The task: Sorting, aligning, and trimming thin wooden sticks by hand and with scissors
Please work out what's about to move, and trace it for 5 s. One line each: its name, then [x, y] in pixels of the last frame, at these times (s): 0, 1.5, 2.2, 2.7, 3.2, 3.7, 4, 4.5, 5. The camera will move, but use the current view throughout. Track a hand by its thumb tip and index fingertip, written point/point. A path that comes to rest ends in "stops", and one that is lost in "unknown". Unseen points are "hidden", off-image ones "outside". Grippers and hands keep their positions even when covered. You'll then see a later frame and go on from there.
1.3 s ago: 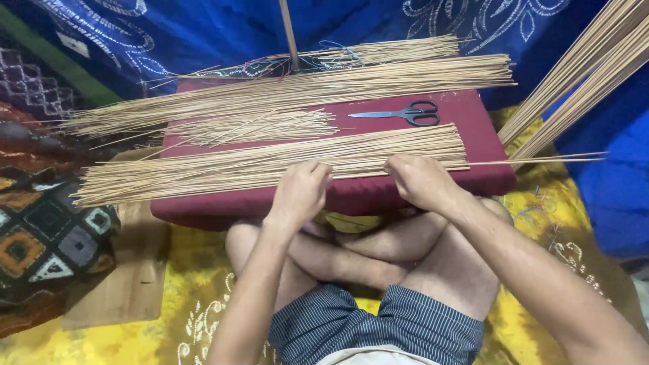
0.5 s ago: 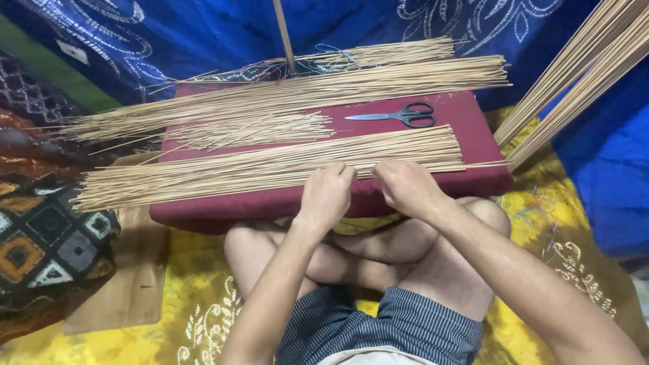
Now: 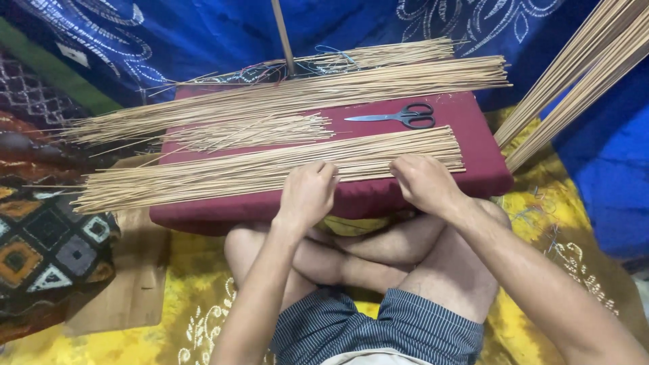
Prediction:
long thin wooden stick: [248, 177] [268, 156] hidden hidden hidden hidden hidden hidden hidden
left hand: [333, 181]/[334, 176] [374, 146]/[374, 145] [366, 154]/[366, 138] [360, 163]/[352, 142] [358, 163]/[350, 140] [329, 168]/[312, 143] [328, 165]/[313, 142] [257, 149]/[251, 143] [252, 147]/[250, 142]
right hand: [398, 173]/[396, 173] [465, 141]/[468, 134] [468, 147]/[468, 135] [443, 163]/[464, 139] [443, 162]/[463, 132] [413, 162]/[435, 123] [418, 161]/[436, 127] [310, 129]/[309, 122] [289, 114]/[288, 111]

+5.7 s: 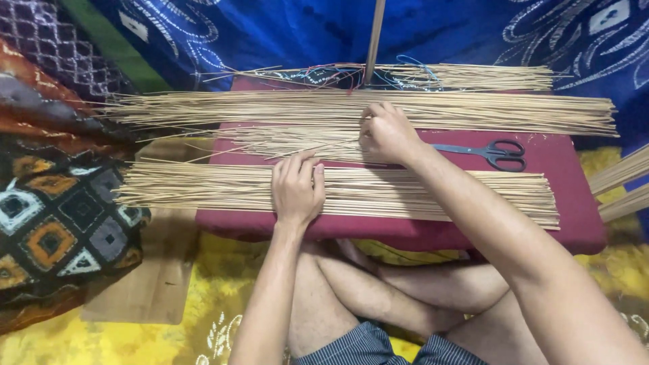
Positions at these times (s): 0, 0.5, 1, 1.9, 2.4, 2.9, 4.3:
long thin wooden stick: hidden hidden hidden hidden hidden [352, 108] [357, 202]
left hand: [321, 165]/[318, 162] [319, 164]/[318, 163] [318, 164]/[317, 163] [318, 165]/[318, 164] [318, 165]/[317, 165] [318, 164]/[318, 165] [432, 219]/[435, 213]
right hand: [367, 143]/[366, 138] [366, 141]/[357, 132] [360, 140]/[360, 138] [341, 151]/[353, 134] [376, 126]/[380, 125] [383, 110]/[386, 106] [457, 219]/[457, 215]

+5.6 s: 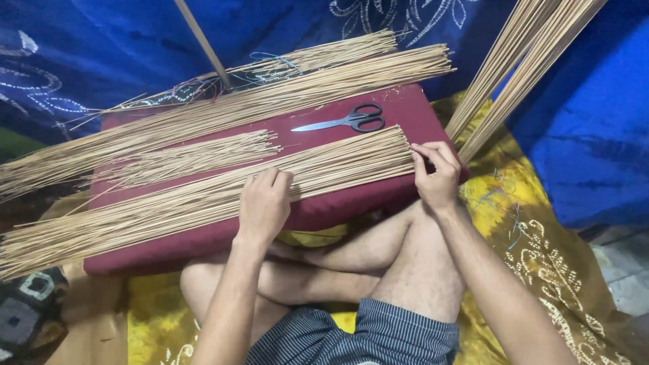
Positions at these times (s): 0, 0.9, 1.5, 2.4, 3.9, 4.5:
long thin wooden stick: [208, 205] [202, 208] [207, 221] [205, 228] [230, 212] [317, 191]
left hand: [286, 180]/[289, 178] [286, 184]/[282, 182] [298, 192]/[296, 194] [294, 201]/[298, 208] [270, 203]/[272, 203] [260, 208]/[266, 206]
right hand: [413, 152]/[411, 147] [416, 157]/[415, 155] [432, 159]/[434, 149] [426, 162]/[432, 149] [379, 185]/[380, 185] [370, 193]/[367, 191]

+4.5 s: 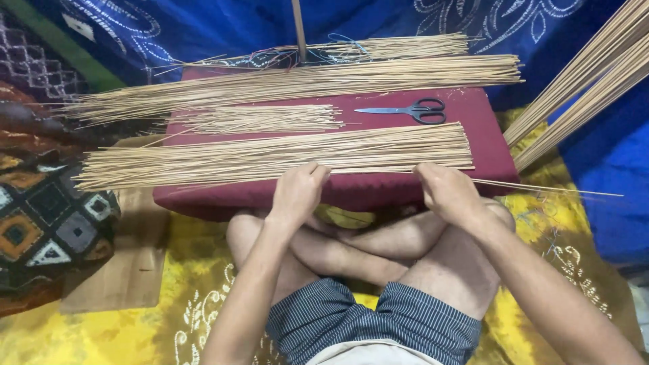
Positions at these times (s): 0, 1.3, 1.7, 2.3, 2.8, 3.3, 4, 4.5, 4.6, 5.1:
black-handled scissors: [410, 111] [410, 111] [410, 111] [410, 111] [410, 111] [410, 111] [413, 116] [401, 115] [387, 125] [356, 134]
long thin wooden stick: [375, 171] [423, 207] [423, 202] [422, 195] [408, 203] [411, 205] [394, 199] stops
left hand: [320, 176]/[326, 176] [315, 179]/[321, 181] [298, 173]/[303, 172] [322, 169]/[326, 158] [314, 146]/[322, 138] [319, 146]/[318, 133] [321, 150]/[321, 138] [333, 151]/[334, 139] [334, 152]/[333, 139] [335, 157]/[334, 140]
right hand: [426, 182]/[422, 181] [384, 195]/[378, 195] [391, 192]/[382, 192] [394, 185]/[385, 186] [386, 192]/[375, 196] [388, 191]/[377, 195] [433, 122]/[429, 117] [414, 134]/[418, 117] [397, 150]/[409, 134] [371, 147]/[390, 136]

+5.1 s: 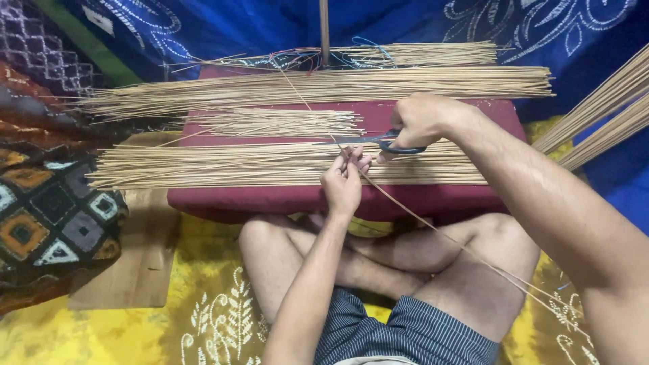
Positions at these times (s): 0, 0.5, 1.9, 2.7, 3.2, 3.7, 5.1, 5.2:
black-handled scissors: [377, 141] [371, 141] [379, 136] [431, 118] [424, 116] stops
long thin wooden stick: [410, 211] [408, 210] [429, 227] [451, 244] [446, 229] [445, 201] [371, 183] [356, 183]
left hand: [351, 162]/[352, 144] [353, 161]/[355, 145] [355, 162]/[359, 151] [350, 164]/[356, 152] [330, 147]/[334, 135] [283, 146]/[290, 144] [346, 187]/[353, 186] [330, 185]/[335, 184]
right hand: [392, 155]/[412, 144] [385, 159]/[400, 136] [390, 155]/[409, 132] [453, 129]/[456, 117] [387, 190]/[381, 195] [406, 191]/[402, 196] [409, 187]/[404, 185] [426, 184]/[424, 182]

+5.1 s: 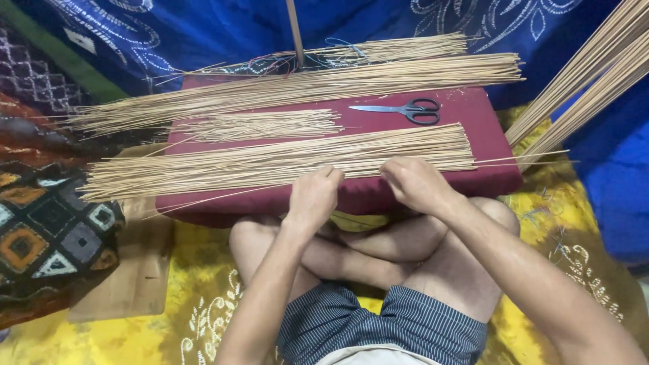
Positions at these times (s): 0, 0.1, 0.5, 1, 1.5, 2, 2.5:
long thin wooden stick: [355, 175] [340, 177] [301, 184] [263, 181] [260, 169] [273, 161] [272, 164]
left hand: [331, 182]/[337, 180] [315, 181]/[320, 180] [353, 181]/[358, 176] [322, 178]/[327, 175] [339, 159]/[344, 159] [364, 151]/[362, 151] [366, 158]/[363, 155]
right hand: [391, 177]/[386, 175] [408, 173]/[406, 171] [382, 178]/[384, 178] [415, 168]/[414, 167] [463, 148]/[460, 141] [478, 146]/[478, 136] [476, 150]/[477, 141]

